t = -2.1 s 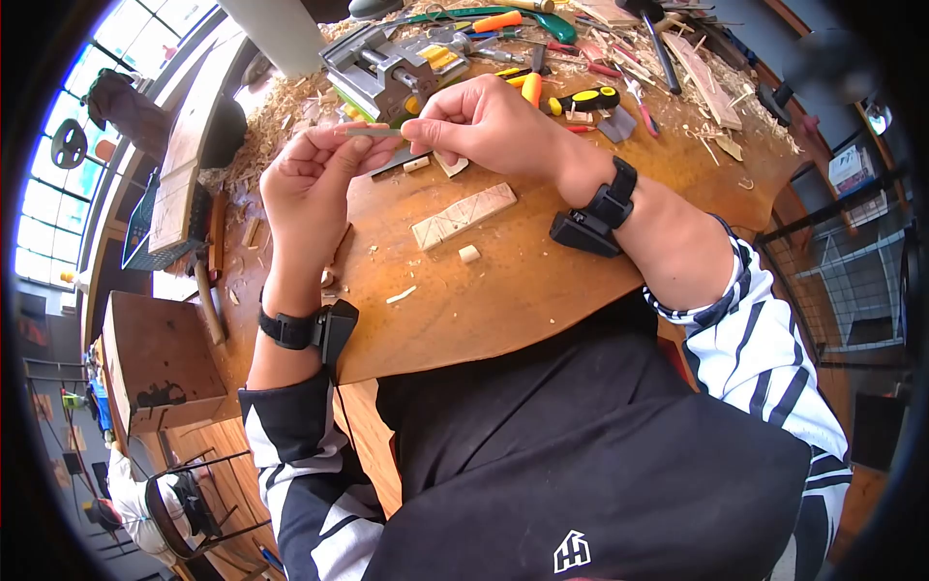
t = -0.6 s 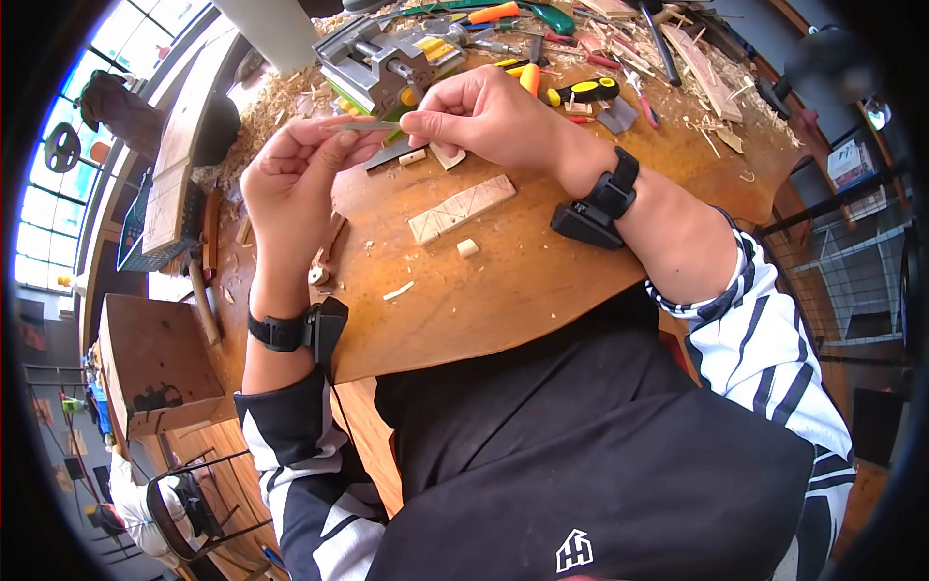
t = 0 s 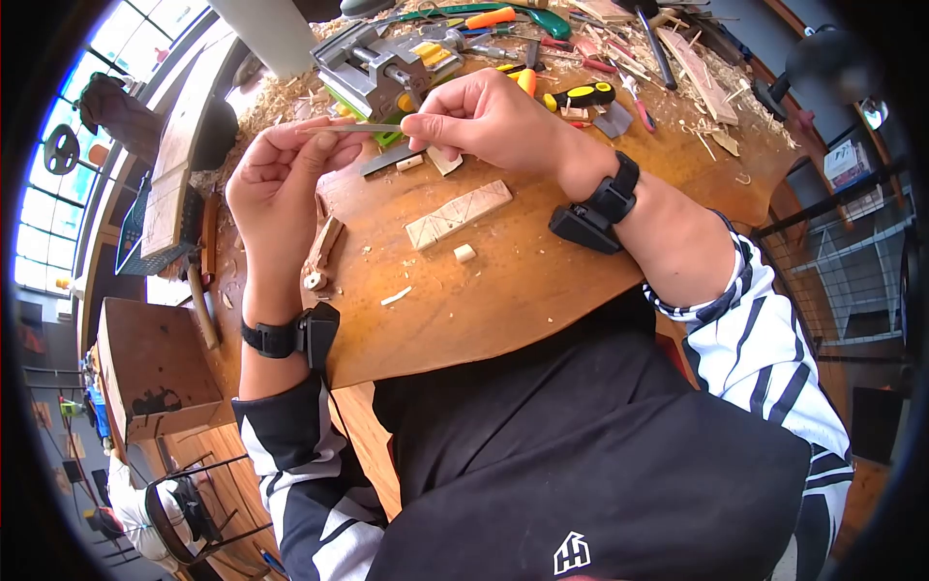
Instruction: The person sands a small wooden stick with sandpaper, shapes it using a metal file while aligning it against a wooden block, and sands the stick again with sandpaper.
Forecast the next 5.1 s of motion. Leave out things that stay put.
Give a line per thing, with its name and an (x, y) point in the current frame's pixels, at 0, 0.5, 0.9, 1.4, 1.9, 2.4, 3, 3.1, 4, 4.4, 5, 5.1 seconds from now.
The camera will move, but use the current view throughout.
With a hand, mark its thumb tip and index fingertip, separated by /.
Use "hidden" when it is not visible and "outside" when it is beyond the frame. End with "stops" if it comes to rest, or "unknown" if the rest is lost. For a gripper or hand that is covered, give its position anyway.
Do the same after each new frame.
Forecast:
small flat metal file: (380, 128) (380, 129) (379, 130) (380, 129) (379, 127) (388, 103) (385, 105) (381, 108) (380, 119) stops
right hand: (404, 130)/(414, 149) (404, 130)/(414, 148) (402, 134)/(413, 150) (402, 132)/(412, 149) (403, 132)/(413, 149) (407, 104)/(406, 131) (405, 107)/(404, 134) (403, 109)/(402, 134) (402, 122)/(399, 137) (404, 125)/(404, 135) stops

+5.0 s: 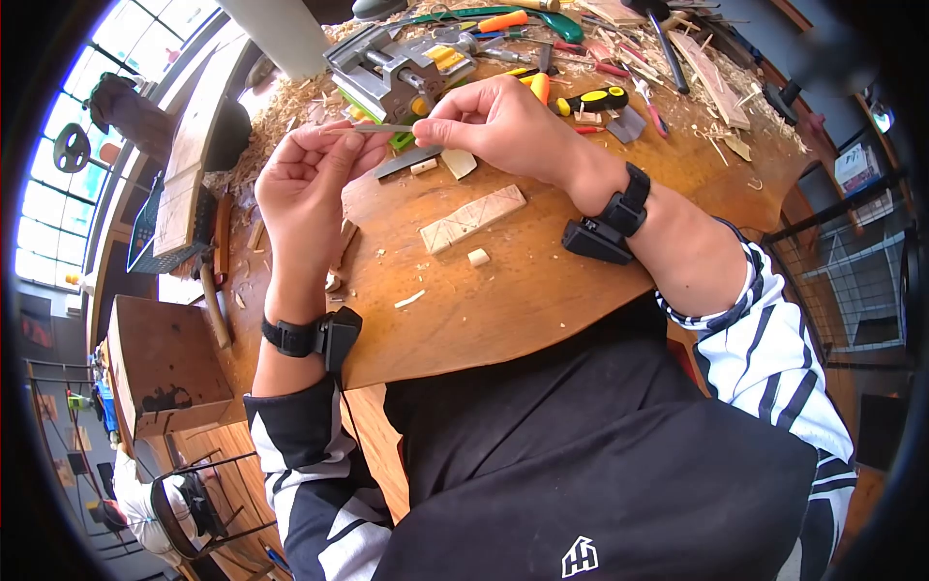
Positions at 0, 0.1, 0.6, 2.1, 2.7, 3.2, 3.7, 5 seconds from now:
thin wooden stick: (350, 128) (353, 129) (347, 127) (351, 132) (357, 135) (357, 128) (378, 129) (405, 146)
left hand: (350, 137)/(352, 128) (354, 136)/(355, 128) (347, 134)/(351, 128) (360, 142)/(360, 133) (360, 142)/(360, 135) (354, 136)/(357, 129) (378, 137)/(377, 131) (409, 155)/(405, 142)
right hand: (420, 134)/(425, 139) (421, 133)/(425, 139) (421, 128)/(426, 134) (419, 135)/(425, 141) (416, 135)/(424, 145) (417, 120)/(422, 128) (413, 132)/(409, 126) (428, 153)/(432, 147)

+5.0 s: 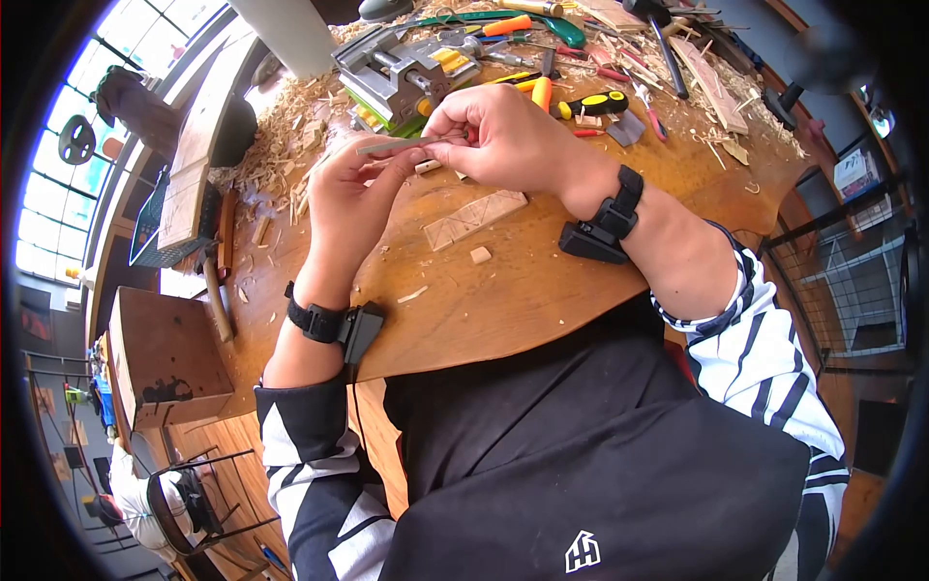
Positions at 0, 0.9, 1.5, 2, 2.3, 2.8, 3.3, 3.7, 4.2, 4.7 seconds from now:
thin wooden stick: (411, 147) (412, 132) (415, 130) (417, 138) (414, 139) (419, 137) (399, 124) (378, 127) stops
small flat metal file: (406, 144) (408, 122) (410, 106) (406, 117) (407, 110) (407, 112) (407, 105) (402, 117) (402, 126) (400, 128)
left hand: (414, 156)/(411, 142) (393, 142)/(393, 140) (394, 140)/(401, 142) (412, 150)/(413, 141) (413, 152)/(412, 138) (407, 149)/(415, 143) (395, 140)/(407, 134) (381, 134)/(383, 126) (374, 132)/(376, 122) (373, 136)/(372, 129)
right hand: (433, 153)/(438, 148) (437, 138)/(442, 136) (430, 125)/(438, 125) (431, 133)/(437, 133) (432, 130)/(439, 128) (431, 132)/(436, 129) (425, 119)/(431, 131) (426, 128)/(435, 144) (428, 135)/(436, 152) (427, 138)/(434, 156)

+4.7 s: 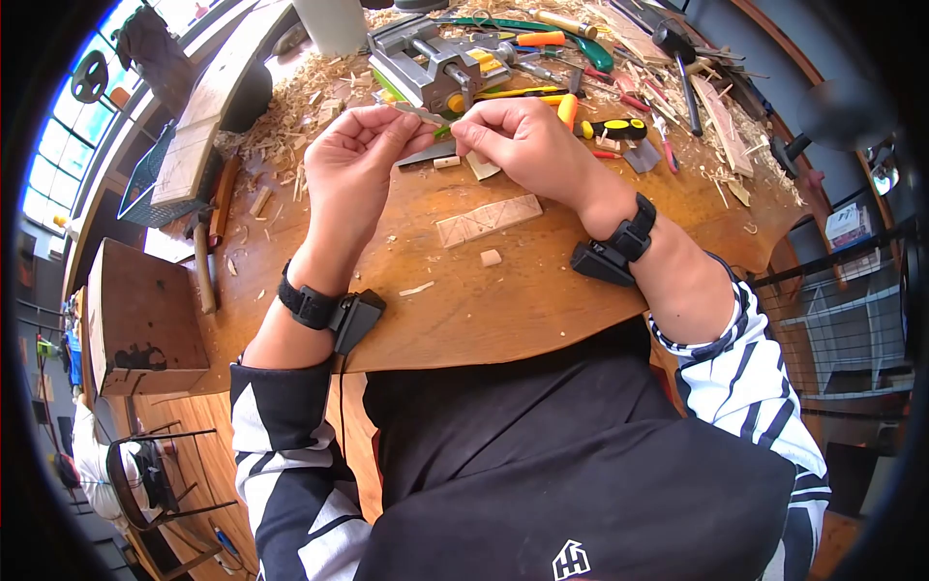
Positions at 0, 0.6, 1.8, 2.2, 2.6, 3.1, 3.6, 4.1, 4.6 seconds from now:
thin wooden stick: (411, 115) (407, 111) (413, 113) (405, 112) (410, 116) (412, 116) (409, 113) (400, 110) (389, 107)
left hand: (405, 121)/(404, 113) (403, 119)/(402, 110) (402, 122)/(404, 114) (401, 127)/(401, 117) (401, 127)/(401, 120) (398, 125)/(400, 118) (394, 124)/(395, 117) (395, 124)/(394, 115) (386, 118)/(387, 109)

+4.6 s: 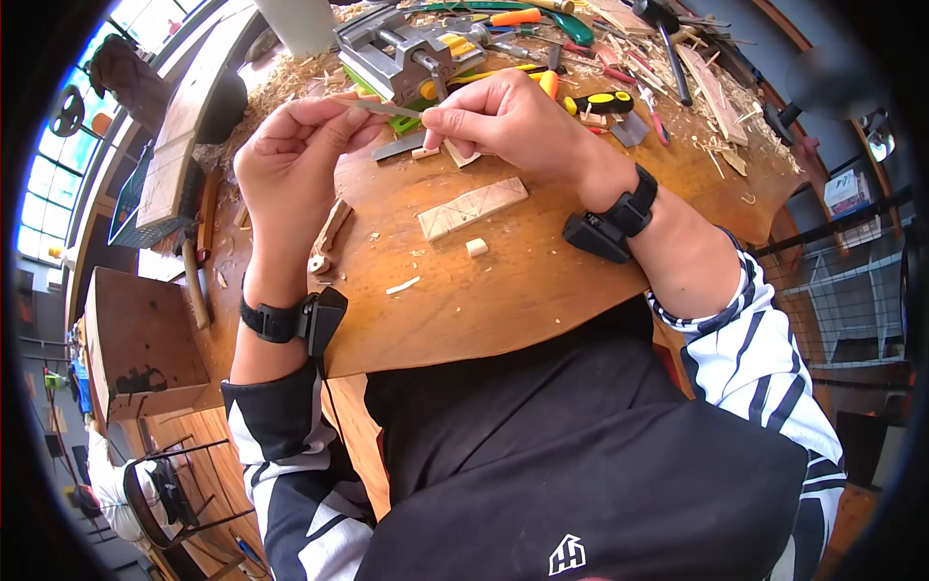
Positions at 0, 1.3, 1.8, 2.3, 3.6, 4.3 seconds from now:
thin wooden stick: (354, 102) (364, 102) (364, 103) (357, 103) (347, 91) (383, 108)
small flat metal file: (401, 110) (393, 109) (396, 111) (399, 114) (427, 82) (420, 87)
left hand: (352, 114)/(352, 104) (353, 114)/(353, 106) (353, 118)/(353, 107) (355, 117)/(355, 109) (342, 99)/(347, 90) (404, 118)/(395, 93)
right hand: (424, 121)/(429, 148) (418, 120)/(423, 146) (419, 121)/(425, 146) (421, 123)/(427, 148) (416, 120)/(414, 107) (420, 117)/(412, 114)

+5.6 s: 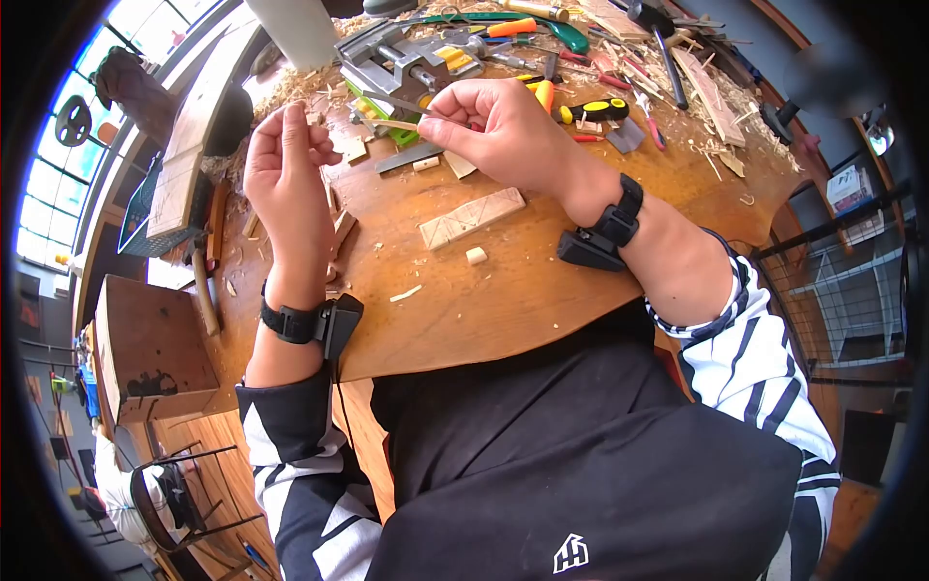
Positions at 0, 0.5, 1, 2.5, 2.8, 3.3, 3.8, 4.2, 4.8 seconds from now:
left hand: (304, 112)/(309, 107) (403, 145)/(391, 116) (412, 145)/(402, 125) (414, 140)/(403, 120) (407, 136)/(402, 124) (396, 130)/(398, 122) (393, 130)/(395, 124) (360, 117)/(381, 115) (356, 117)/(378, 120)

